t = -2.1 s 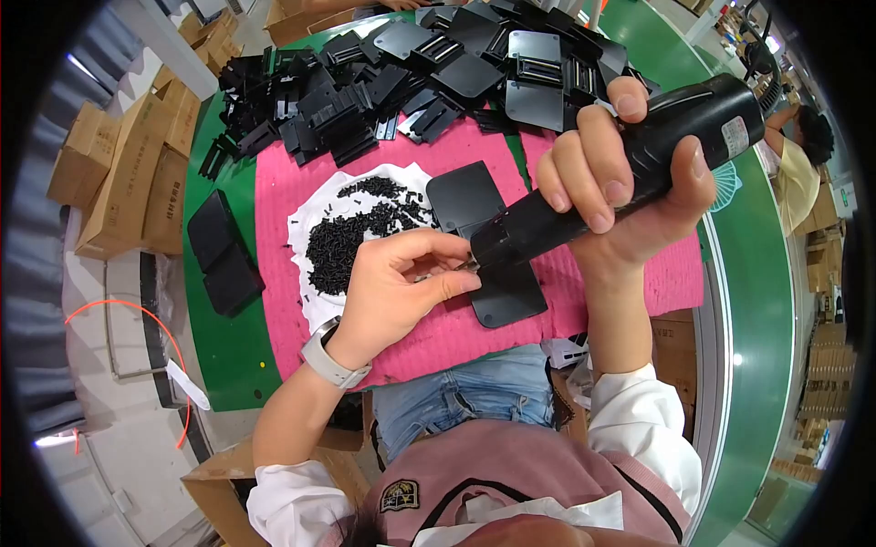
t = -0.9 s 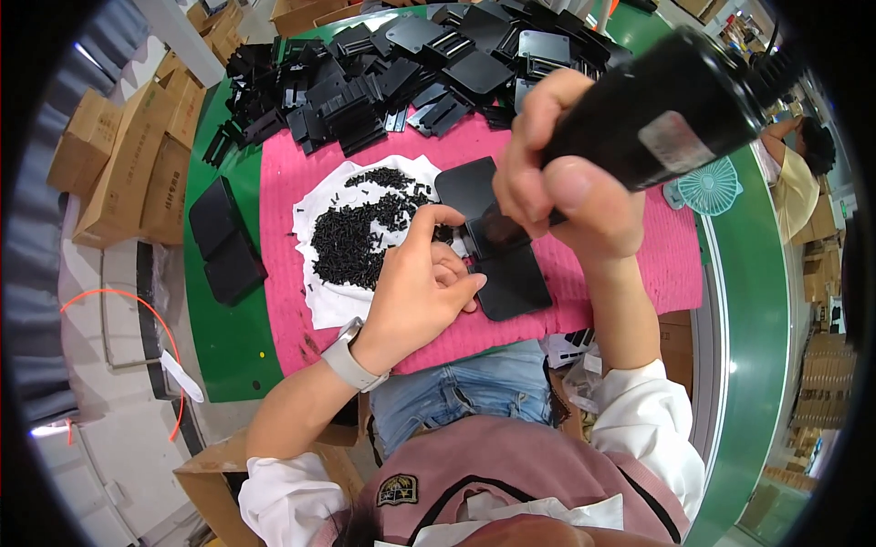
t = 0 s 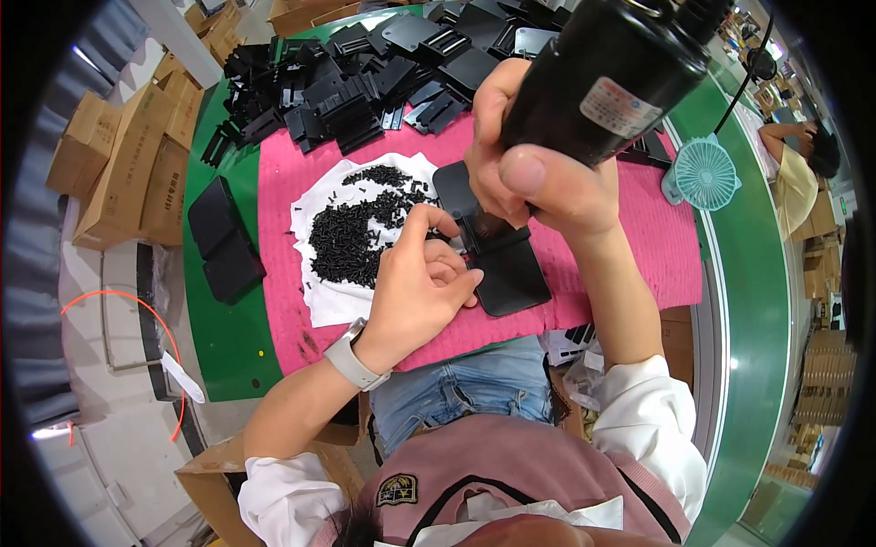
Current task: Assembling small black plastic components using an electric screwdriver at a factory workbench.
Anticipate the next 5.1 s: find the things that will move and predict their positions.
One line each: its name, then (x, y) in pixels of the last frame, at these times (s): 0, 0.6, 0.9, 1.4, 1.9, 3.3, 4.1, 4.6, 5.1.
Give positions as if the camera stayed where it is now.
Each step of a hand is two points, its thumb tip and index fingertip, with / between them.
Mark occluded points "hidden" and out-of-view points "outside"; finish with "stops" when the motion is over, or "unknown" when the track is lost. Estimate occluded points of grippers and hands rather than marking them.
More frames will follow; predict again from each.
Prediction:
black electric screwdriver: (575, 116) (612, 144) (602, 184) (636, 162) stops
black folding stand: (493, 239) (486, 222) (463, 222) (408, 239) (159, 429) hidden hidden hidden hidden
black folding stand: (534, 44) (534, 44) (534, 44) (534, 44) (534, 44) (291, 166) (376, 213) (377, 206) (421, 204)
small black cover plate: hidden hidden hidden hidden hidden (389, 116) (403, 177) (394, 182) (426, 183)
left hand: (474, 275)/(452, 237) (453, 243)/(430, 218) (418, 230)/(417, 230) (391, 235)/(401, 202) (139, 433)/(140, 413) (288, 144)/(309, 136) (346, 165)/(380, 168) (344, 166)/(380, 160) (373, 172)/(379, 171)
right hand: (496, 157)/(492, 126) (597, 122)/(595, 111) (561, 169)/(581, 91) (409, 297)/(424, 237) (504, 157)/(501, 107) (395, 136)/(387, 107) (451, 180)/(425, 171) (439, 208)/(421, 177) (464, 209)/(458, 180)

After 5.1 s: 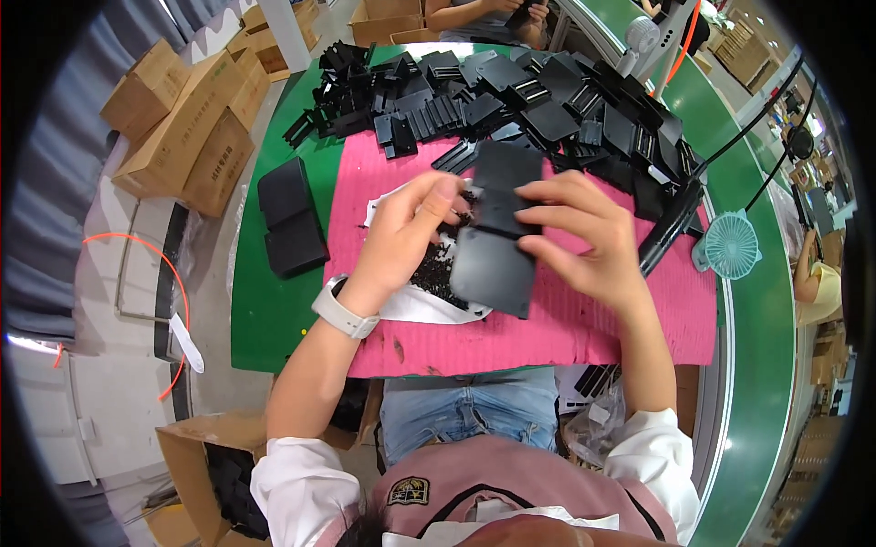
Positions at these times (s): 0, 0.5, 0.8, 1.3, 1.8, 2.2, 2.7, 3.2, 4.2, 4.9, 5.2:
black electric screwdriver: (671, 226) (671, 226) (655, 239) (668, 209) (705, 216) (696, 226) (708, 211) (694, 197) (711, 226) (694, 229) (698, 231)
black folding stand: (500, 228) (544, 264) stops
small black cover plate: (504, 212) (549, 259) stops
left hand: (463, 191)/(462, 192) (442, 224)/(438, 215) (439, 218)/(437, 215) (455, 194)/(468, 202) (535, 245)/(536, 262) (533, 268)/(534, 263) (523, 237)/(513, 220) (526, 258)/(508, 231) (502, 222)/(515, 217) (530, 252)/(528, 254) (529, 252)/(525, 259)
right hand: (531, 241)/(533, 215) (580, 272)/(579, 248) (656, 207)/(689, 207) (683, 179)/(651, 162) (769, 220)/(716, 131) (761, 239)/(721, 158) (721, 199)/(684, 150) (639, 197)/(634, 165) (750, 232)/(720, 170) (758, 226)/(735, 173) (752, 241)/(720, 180)

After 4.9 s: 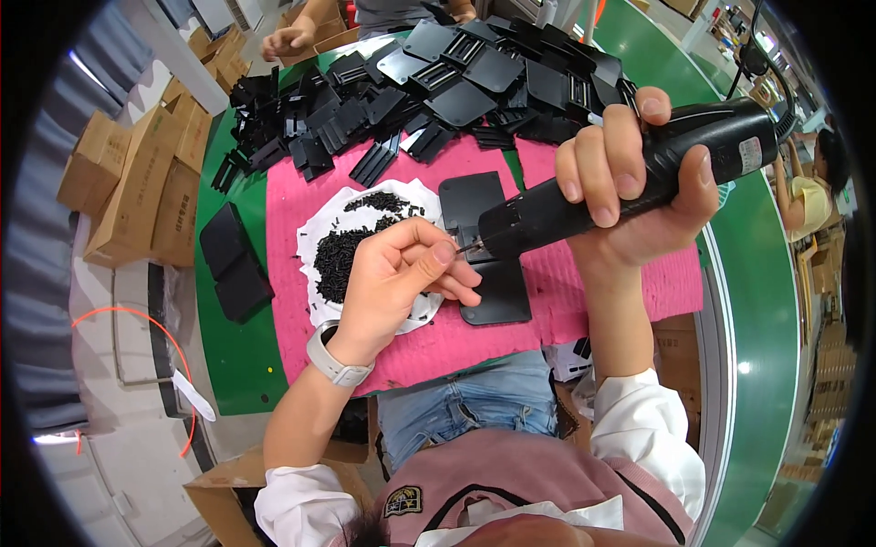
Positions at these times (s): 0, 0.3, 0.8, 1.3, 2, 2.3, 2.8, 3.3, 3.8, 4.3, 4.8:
black electric screwdriver: (623, 178) (621, 181) (600, 154) (539, 130) (566, 149) (595, 161) (627, 165) stops
black folding stand: (485, 248) (485, 248) (485, 248) (483, 252) (486, 253) (501, 235) (414, 246) (179, 399) hidden hidden hidden
black folding stand: hidden hidden hidden hidden hidden (427, 86) (427, 86) (427, 86) (440, 80) (427, 91) (310, 202)
small black cover plate: (488, 242) (488, 242) (488, 242) (492, 245) (495, 246) (505, 228) hidden hidden hidden hidden hidden
left hand: (451, 245)/(455, 246) (451, 245)/(453, 251) (445, 235)/(425, 216) (465, 250)/(451, 235) (465, 241)/(443, 223) (492, 259)/(467, 200) (393, 217)/(317, 161) (154, 401)/(162, 381) (213, 526)/(216, 518) (253, 241)/(268, 218) (303, 194)/(318, 174)
right hand: (714, 153)/(665, 93) (708, 176)/(643, 106) (600, 132)/(552, 96) (465, 164)/(475, 139) (484, 186)/(481, 124) (582, 156)/(590, 123) (453, 283)/(452, 222) (407, 323)/(369, 266) (436, 120)/(467, 81) (453, 141)/(478, 114) (393, 158)/(370, 143)

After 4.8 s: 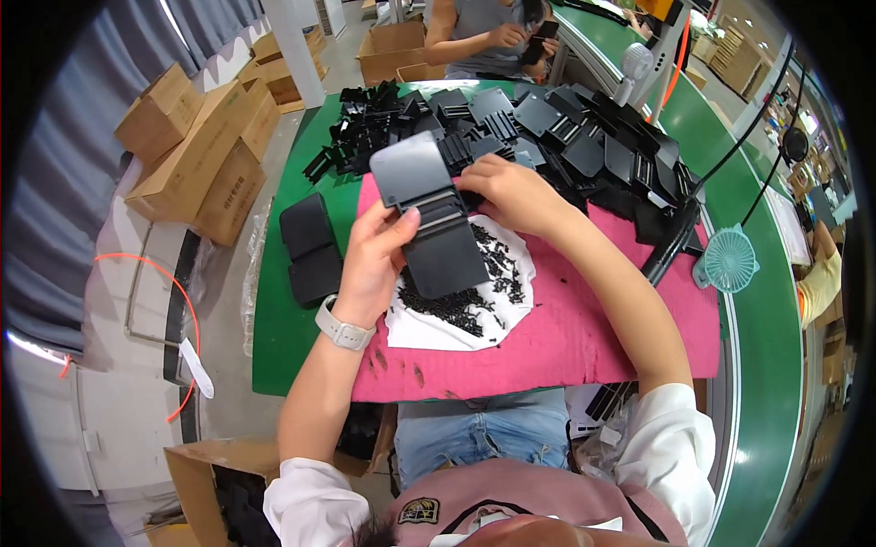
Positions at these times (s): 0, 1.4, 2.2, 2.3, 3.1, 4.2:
black electric screwdriver: (671, 242) (671, 242) (654, 247) (655, 244) (680, 244) (667, 226)
black folding stand: (430, 215) (572, 283) (569, 300) (569, 300) (569, 300) (560, 305)
small black cover plate: (469, 191) (578, 279) (580, 299) (580, 299) (580, 299) (568, 304)
left hand: (413, 206)/(426, 193) (485, 283)/(485, 252) (468, 253)/(465, 251) (475, 257)/(470, 253) (542, 289)/(539, 288) (546, 297)/(528, 273)
right hand: (484, 197)/(468, 178) (590, 274)/(595, 219) (650, 227)/(682, 234) (649, 223)/(677, 229) (761, 238)/(714, 165) (634, 235)/(614, 195)

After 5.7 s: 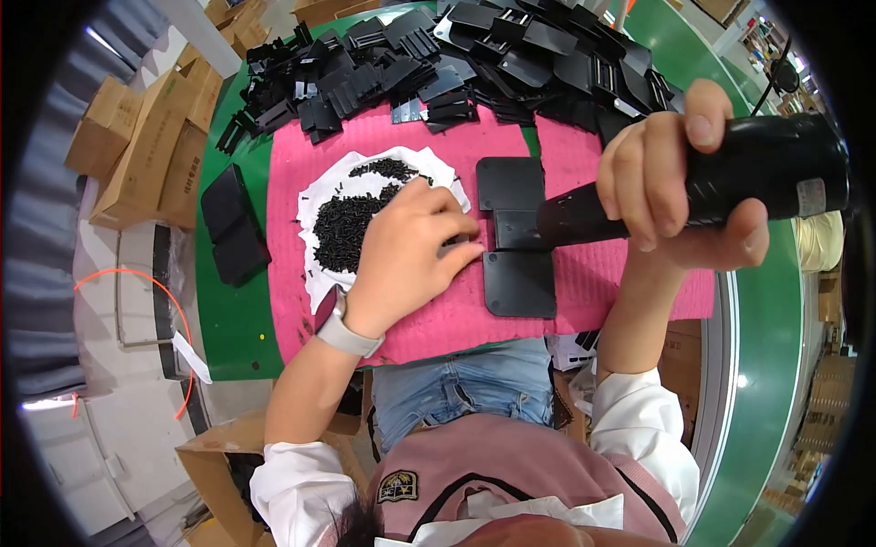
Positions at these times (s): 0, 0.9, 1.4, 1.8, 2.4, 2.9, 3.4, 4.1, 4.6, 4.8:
black electric screwdriver: (684, 189) (661, 187) (662, 191) (684, 151) (666, 137) (671, 141) (620, 161) (645, 163) stops
black folding stand: (516, 235) (516, 235) (516, 235) (522, 231) (520, 233) (519, 232) (516, 237) (383, 315) (243, 492) hidden
left hand: (470, 240)/(470, 226) (475, 234)/(477, 214) (482, 242)/(489, 217) (497, 259)/(486, 204) (493, 262)/(497, 223) (492, 260)/(492, 222) (460, 236)/(451, 221) (351, 306)/(367, 303) (212, 502)/(219, 492) (208, 474)/(216, 467)
right hand: (761, 246)/(701, 122) (769, 216)/(713, 112) (766, 214)/(704, 112) (697, 120)/(640, 79) (633, 142)/(604, 121) (654, 138)/(617, 94) (607, 151)/(635, 120) (480, 337)/(472, 311) (505, 124)/(503, 103) (539, 29)/outside

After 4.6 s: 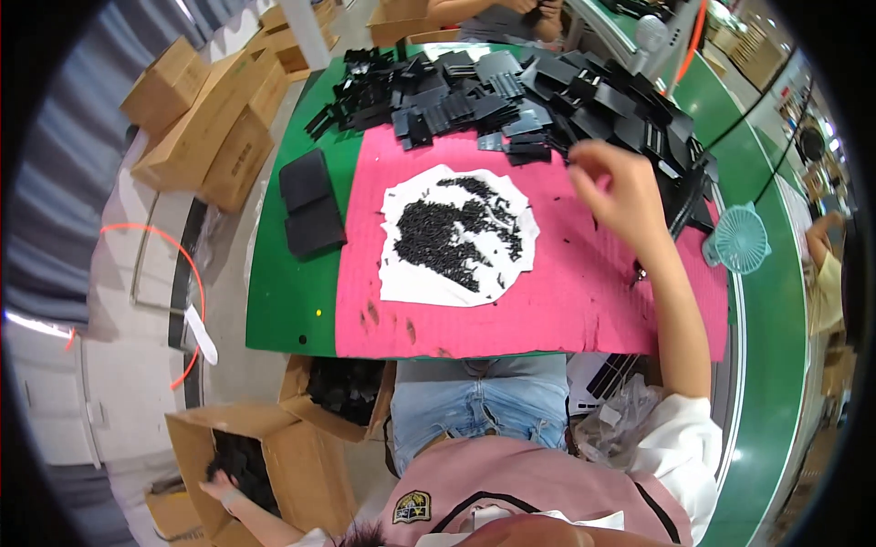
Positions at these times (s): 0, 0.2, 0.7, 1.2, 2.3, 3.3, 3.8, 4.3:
black electric screwdriver: (680, 212) (680, 212) (680, 212) (680, 212) (680, 212) (677, 229) (686, 191) (708, 215)
black folding stand: hidden (613, 98) (507, 115) (500, 200) (505, 234) (576, 251) stops
small black cover plate: hidden hidden hidden (587, 155) (514, 234) (581, 245) stops
left hand: (188, 473)/(197, 466) (193, 445)/(202, 440) (423, 209)/(419, 169) (472, 191)/(482, 179) (495, 229)/(504, 219) (455, 210)/(441, 210) (524, 225)/(524, 211) (560, 254)/(562, 249)
right hand: (584, 169)/(584, 152) (613, 95)/(608, 63) (563, 155)/(556, 104) (587, 174)/(583, 142) (536, 260)/(538, 234) (681, 213)/(703, 212) (692, 186)/(673, 145) (773, 222)/(734, 160)

